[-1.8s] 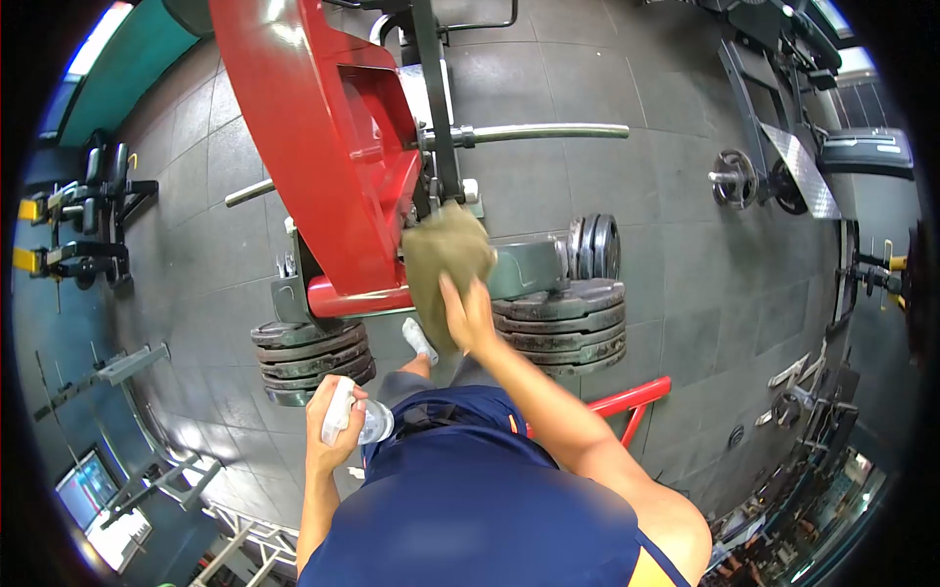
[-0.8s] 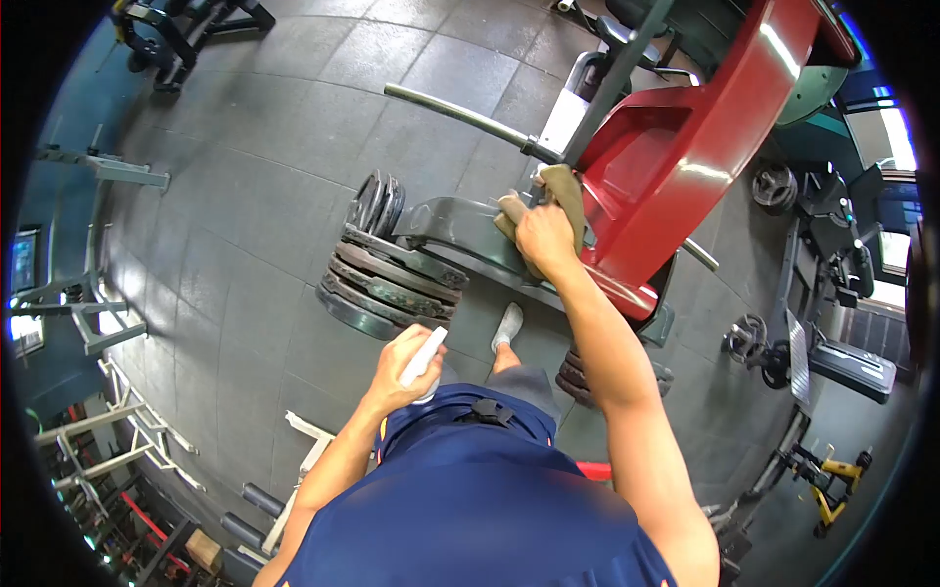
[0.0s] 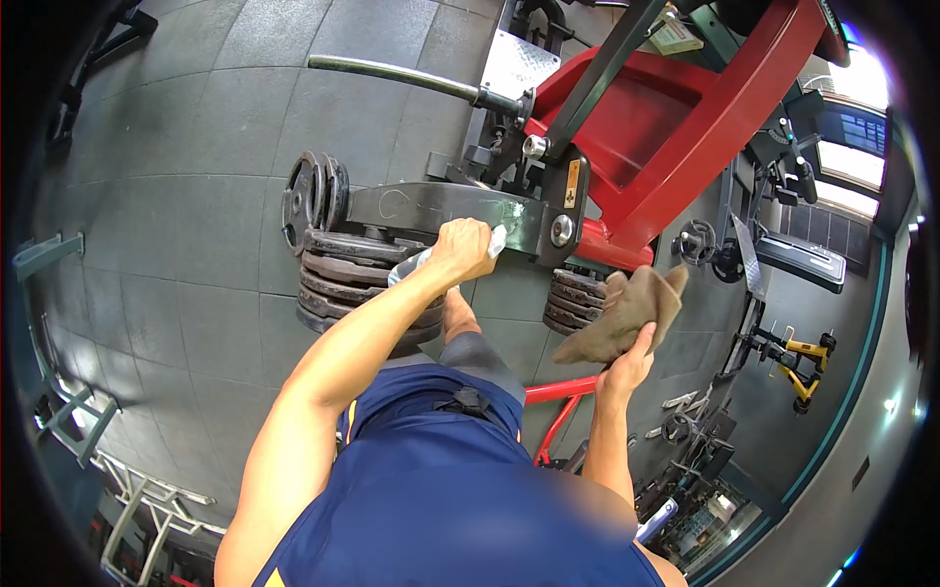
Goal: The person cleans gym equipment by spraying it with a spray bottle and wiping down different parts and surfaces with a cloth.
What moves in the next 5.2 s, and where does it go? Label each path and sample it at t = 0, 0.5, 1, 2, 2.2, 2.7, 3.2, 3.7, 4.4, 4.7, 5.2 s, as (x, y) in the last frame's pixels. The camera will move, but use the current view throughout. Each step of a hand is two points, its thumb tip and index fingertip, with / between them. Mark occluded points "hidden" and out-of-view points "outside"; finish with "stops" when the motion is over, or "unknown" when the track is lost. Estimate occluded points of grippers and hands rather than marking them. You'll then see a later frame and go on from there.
olive-brown cloth: (632, 311) (490, 189) (467, 199) (449, 197) (483, 196) (480, 200) (431, 183) (503, 215) (451, 204) (484, 198) (488, 194)
clear spray bottle with white trigger: (444, 258) (387, 322) (381, 350) (356, 361) (358, 361) (340, 367) (345, 408) (336, 487) (138, 431) (99, 359) (82, 123)
left hand: (492, 250)/(477, 247) (409, 316)/(399, 305) (397, 342)/(391, 335) (373, 354)/(370, 349) (374, 352)/(370, 345) (355, 360)/(351, 353) (362, 400)/(358, 394) (329, 467)/(326, 466) (131, 408)/(131, 407) (90, 340)/(91, 339) (91, 106)/(92, 106)
right hand: (653, 324)/(637, 311) (466, 195)/(483, 164) (464, 209)/(486, 180) (449, 233)/(447, 188) (469, 217)/(489, 186) (470, 229)/(474, 188) (426, 203)/(436, 174) (481, 240)/(518, 211) (424, 225)/(470, 214) (465, 190)/(522, 201) (467, 165)/(510, 201)

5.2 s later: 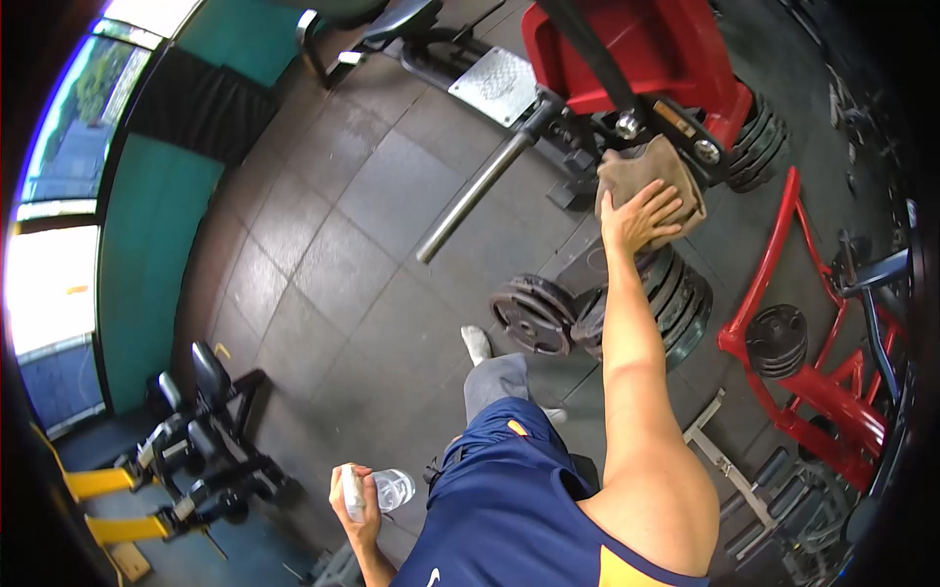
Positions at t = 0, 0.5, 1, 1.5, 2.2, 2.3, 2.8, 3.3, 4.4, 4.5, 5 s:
olive-brown cloth: (649, 188) (672, 173) (568, 4) outside (594, 50) (623, 95) (650, 110) (599, 314) (677, 188) (688, 195) (669, 232)
clear spray bottle with white trigger: (379, 490) (294, 356) (272, 134) (285, 118) (424, 54) (430, 48) (486, 34) (625, 167) (495, 132) (493, 128) (492, 141)
left hand: (370, 477)/(369, 476) (284, 332)/(284, 333) (285, 124)/(284, 126) (301, 103)/(300, 109) (443, 51)/(441, 54) (449, 47)/(447, 50) (504, 44)/(504, 46) (663, 182)/(650, 175) (501, 145)/(499, 141) (498, 143)/(497, 140) (484, 153)/(514, 153)
right hand: (615, 189)/(665, 176) (654, 162)/(684, 159) outside/(584, 8) outside (583, 67)/(597, 46) (613, 118)/(633, 99) (626, 113)/(645, 124) (608, 320)/(603, 328) (662, 142)/(687, 173) (676, 147)/(697, 183) (675, 197)/(679, 236)

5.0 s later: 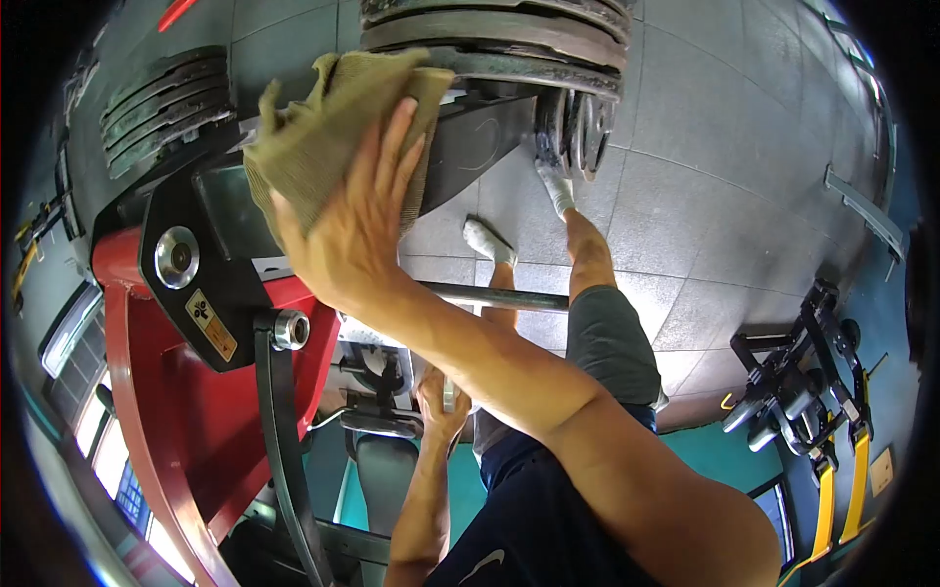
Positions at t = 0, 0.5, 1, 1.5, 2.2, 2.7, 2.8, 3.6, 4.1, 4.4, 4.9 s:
olive-brown cloth: (341, 147) (324, 140) (335, 145) (521, 133) (447, 122) (517, 127) (508, 138) (244, 172) (234, 188) (236, 188) (267, 180)
clear spray bottle with white trigger: (451, 396) (502, 243) (496, 261) (487, 341) (488, 359) (475, 376) (472, 373) (459, 384) stops
left hand: (467, 386)/(443, 364) (502, 203)/(494, 219) (497, 230)/(486, 239) (493, 325)/(486, 323) (492, 342)/(483, 336) (479, 358)/(469, 354) (478, 358)/(471, 356) (462, 366)/(457, 366) (465, 362)/(459, 363) (470, 365)/(465, 365) (470, 370)/(460, 367)
right hand: (281, 212)/(328, 124) (269, 215)/(323, 136) (297, 217)/(328, 143) (535, 89)/(523, 84) (478, 134)/(506, 127) (512, 118)/(509, 119) (505, 125)/(504, 120) (244, 211)/(257, 157) (237, 241)/(238, 162) (252, 255)/(247, 200) (267, 224)/(238, 185)

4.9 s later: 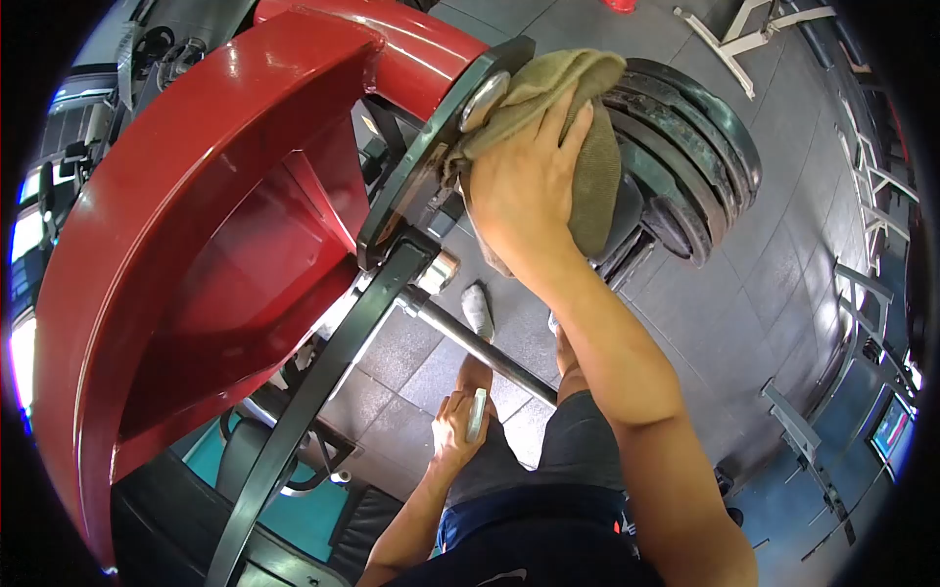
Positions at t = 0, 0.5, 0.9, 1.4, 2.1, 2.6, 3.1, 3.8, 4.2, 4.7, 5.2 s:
olive-brown cloth: (543, 139) (550, 171) (769, 89) (607, 154) (578, 175) (744, 160) (554, 155) (600, 127) (552, 151) (591, 152) (651, 230)
clear spray bottle with white trigger: (476, 417) (479, 417) (480, 417) (477, 414) (483, 413) (495, 403) (493, 411) (493, 414) (510, 411) (562, 368) (524, 478)
left hand: (486, 410)/(478, 404) (488, 409)/(478, 404) (489, 411)/(481, 403) (486, 411)/(482, 400) (494, 405)/(486, 399) (505, 402)/(496, 392) (506, 408)/(496, 399) (506, 413)/(496, 404) (524, 393)/(514, 356) (559, 284)/(548, 220) (497, 432)/(458, 288)
right hand: (494, 165)/(508, 113) (542, 82)/(568, 91) unknown

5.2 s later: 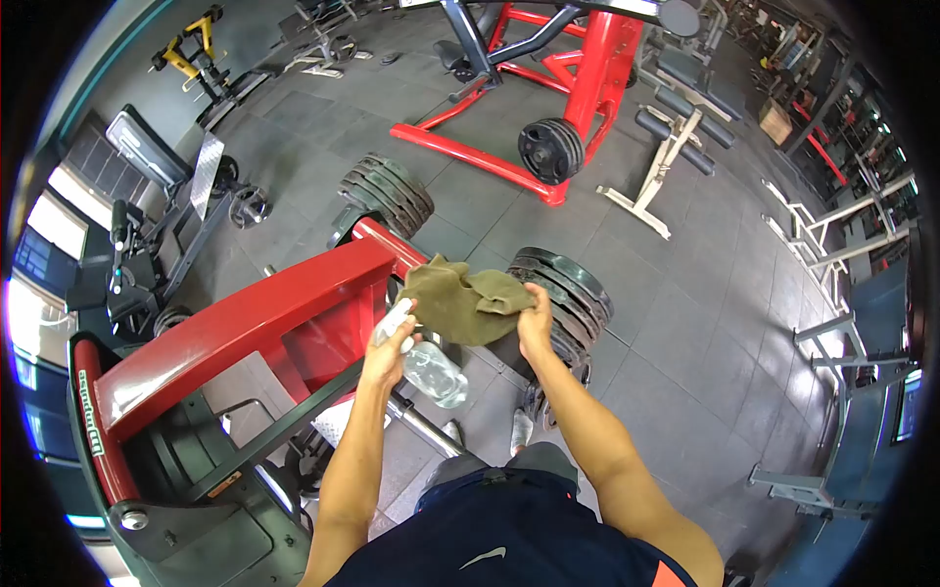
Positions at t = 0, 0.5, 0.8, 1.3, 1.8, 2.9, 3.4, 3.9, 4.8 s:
olive-brown cloth: (463, 301) (508, 357) (487, 351) (479, 299) (476, 257) (479, 295) (474, 302) (504, 312) (522, 369)
clear spray bottle with white trigger: (426, 364) (460, 415) (466, 420) (454, 381) (402, 437) (412, 492) (408, 491) (423, 485) (424, 492)
left hand: (413, 319)/(410, 302) (463, 369)/(466, 350) (470, 378)/(478, 351) (458, 336)/(476, 297) (409, 415)/(407, 386) (414, 473)/(413, 470) (408, 471)/(406, 468) (420, 464)/(419, 461) (415, 467)/(415, 469)
right hand: (522, 305)/(519, 291) (522, 323)/(524, 329) (488, 375)/(479, 347) (481, 309)/(475, 295) (449, 301)/(452, 277) (457, 308)/(475, 289) (456, 318)/(467, 297) (503, 315)/(505, 312) (525, 362)/(521, 357)

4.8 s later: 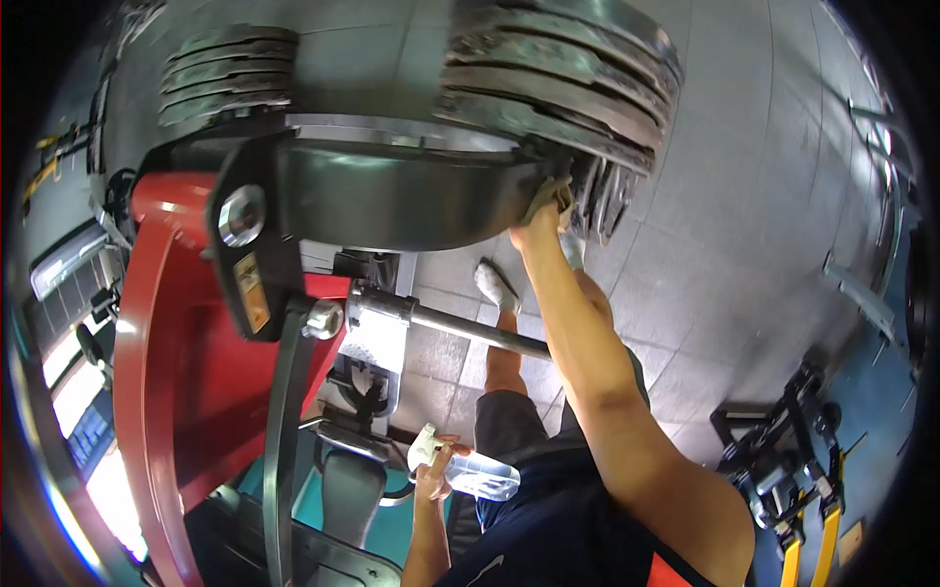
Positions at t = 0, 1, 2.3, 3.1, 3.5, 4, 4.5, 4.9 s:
olive-brown cloth: (546, 200) (414, 241) (402, 275) (415, 255) (490, 226) (453, 236) (430, 237) (524, 183)
clear spray bottle with white trigger: (472, 471) (449, 471) (521, 364) (540, 265) (595, 329) (573, 323) (555, 242) (587, 298)
left hand: (445, 445)/(449, 435) (425, 452)/(434, 440) (518, 352)/(506, 340) (510, 253)/(509, 235) (597, 324)/(596, 317) (573, 321)/(571, 315) (540, 235)/(538, 222) (586, 292)/(581, 288)
right hand: (547, 189)/(536, 179) (414, 262)/(408, 207) (438, 275)/(394, 275) (448, 253)/(405, 255) (504, 231)/(465, 225) (484, 230)/(449, 242) (478, 227)/(427, 240) (537, 201)/(528, 190)

